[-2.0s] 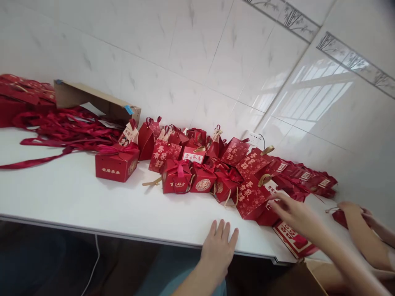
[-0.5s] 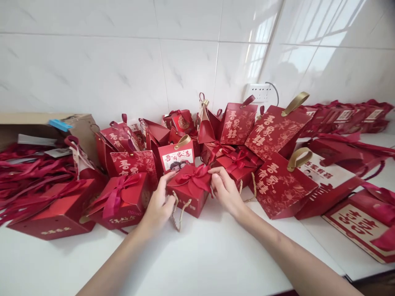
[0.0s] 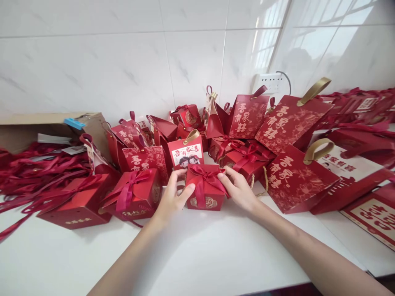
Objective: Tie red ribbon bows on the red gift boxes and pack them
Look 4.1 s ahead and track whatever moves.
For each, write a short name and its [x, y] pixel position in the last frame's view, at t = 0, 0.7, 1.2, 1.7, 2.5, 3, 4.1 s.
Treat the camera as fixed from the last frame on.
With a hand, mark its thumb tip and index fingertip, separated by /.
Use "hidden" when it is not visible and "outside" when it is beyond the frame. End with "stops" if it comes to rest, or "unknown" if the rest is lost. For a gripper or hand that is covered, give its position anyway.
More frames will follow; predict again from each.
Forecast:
small red gift box with gold rope handles: [205, 188] [202, 190] [196, 194] [197, 191] [213, 210] [211, 213] [212, 215]
red satin ribbon: [204, 177] [203, 177] [201, 177] [201, 181] [212, 198] [211, 198] [208, 188]
left hand: [192, 183]/[188, 174] [193, 190]/[191, 190] [143, 168]/[146, 176] [190, 182]/[184, 182] [204, 196]/[206, 197] [204, 194]/[203, 198] [194, 186]/[193, 187]
right hand: [218, 173]/[223, 183] [213, 185]/[221, 193] [290, 151]/[281, 177] [210, 185]/[219, 187] [211, 195]/[213, 201] [208, 202]/[215, 202] [225, 204]/[222, 189]

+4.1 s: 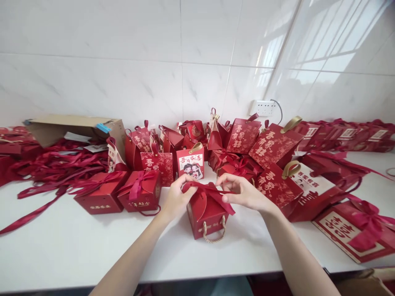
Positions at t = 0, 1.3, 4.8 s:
small red gift box with gold rope handles: [207, 212] [198, 193] [192, 206]
red satin ribbon: [206, 190] [198, 158] [194, 190]
left hand: [196, 186]/[195, 187] [183, 122]/[190, 129] unknown
right hand: [219, 199]/[218, 190] [219, 132]/[225, 140] [214, 183]/[211, 190]

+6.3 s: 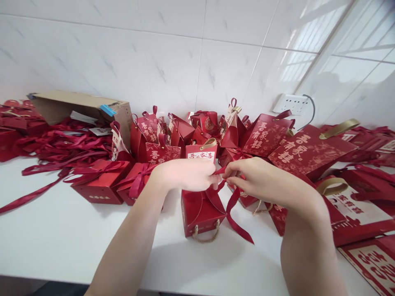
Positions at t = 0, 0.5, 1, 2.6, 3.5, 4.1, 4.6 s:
small red gift box with gold rope handles: [202, 211] [203, 212] [203, 211] [209, 216] stops
left hand: [218, 179]/[206, 191] [228, 183]/[223, 196] [229, 182]/[219, 196] [223, 185]/[210, 193] [212, 174]/[200, 192] [217, 181]/[205, 193] [215, 180]/[199, 192]
right hand: [234, 176]/[228, 185] [241, 184]/[238, 194] [239, 185]/[232, 192] [227, 184]/[229, 193] [245, 168]/[242, 172] [220, 189]/[224, 192] [232, 177]/[238, 178]

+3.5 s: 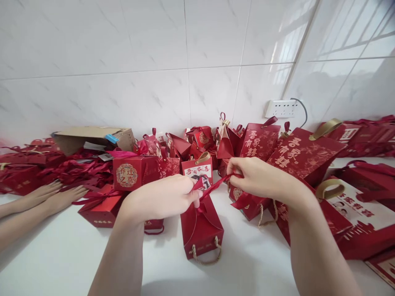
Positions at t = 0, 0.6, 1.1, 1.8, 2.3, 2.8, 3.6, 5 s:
small red gift box with gold rope handles: [202, 230] [203, 230] [202, 230] [200, 229] [199, 229] [188, 227] [192, 239] [195, 238]
red satin ribbon: [208, 191] [207, 196] [213, 191] [220, 173] [227, 180] [202, 171] [202, 168] [204, 154]
left hand: [202, 189]/[195, 208] [207, 196]/[199, 209] [205, 195]/[192, 208] [207, 191]/[199, 204] [207, 176]/[205, 195] [184, 148]/[187, 176] [197, 169]/[198, 181] [208, 151]/[216, 153]
right hand: [236, 179]/[234, 184] [213, 203]/[217, 206] [223, 190]/[228, 190] [243, 147]/[236, 145] [323, 119]/[254, 119] [234, 166]/[215, 165] [212, 153]/[216, 163] [204, 164]/[212, 167]

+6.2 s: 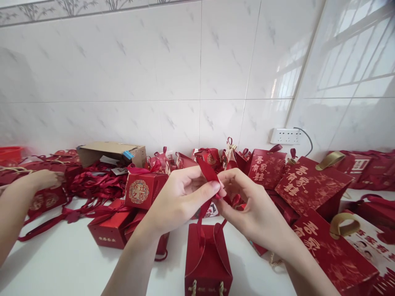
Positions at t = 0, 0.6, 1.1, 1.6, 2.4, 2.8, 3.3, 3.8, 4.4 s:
small red gift box with gold rope handles: [207, 261] [207, 260] [206, 259] [207, 260] [211, 264] [214, 268] [221, 283] [219, 281] [218, 286]
red satin ribbon: [214, 185] [215, 190] [220, 181] [216, 180] [232, 183] [238, 191] [222, 211] [219, 253] [219, 259]
left hand: [220, 181]/[229, 188] [220, 181]/[226, 189] [221, 182]/[225, 188] [217, 177]/[224, 179] [239, 190]/[251, 192] [238, 200]/[241, 213] [184, 196]/[187, 197] [143, 243]/[145, 246] [205, 260]/[198, 269]
right hand: [218, 200]/[216, 189] [218, 193]/[213, 186] [227, 183]/[224, 179] [226, 187]/[217, 175] [242, 172]/[242, 167] [249, 169]/[248, 159] [288, 204]/[289, 190] [335, 270]/[344, 261] [231, 258]/[241, 267]

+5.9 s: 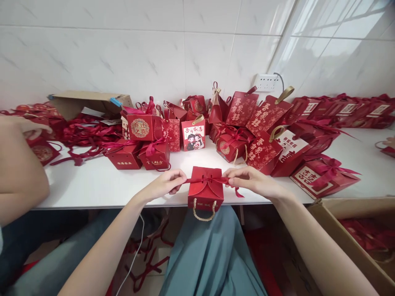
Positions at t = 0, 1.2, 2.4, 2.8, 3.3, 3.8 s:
red satin ribbon: [206, 179] [199, 173] [203, 174] [204, 173] [206, 178] [205, 178]
left hand: [188, 178]/[183, 185] [188, 172]/[190, 180] [199, 176]/[198, 179] [206, 176]/[200, 183] [205, 174]/[201, 184] [200, 170]/[198, 181]
right hand: [226, 182]/[231, 190] [203, 173]/[203, 167] [208, 173]/[214, 170] [210, 173]/[212, 174] [213, 181]/[212, 181] [213, 179]/[209, 180]

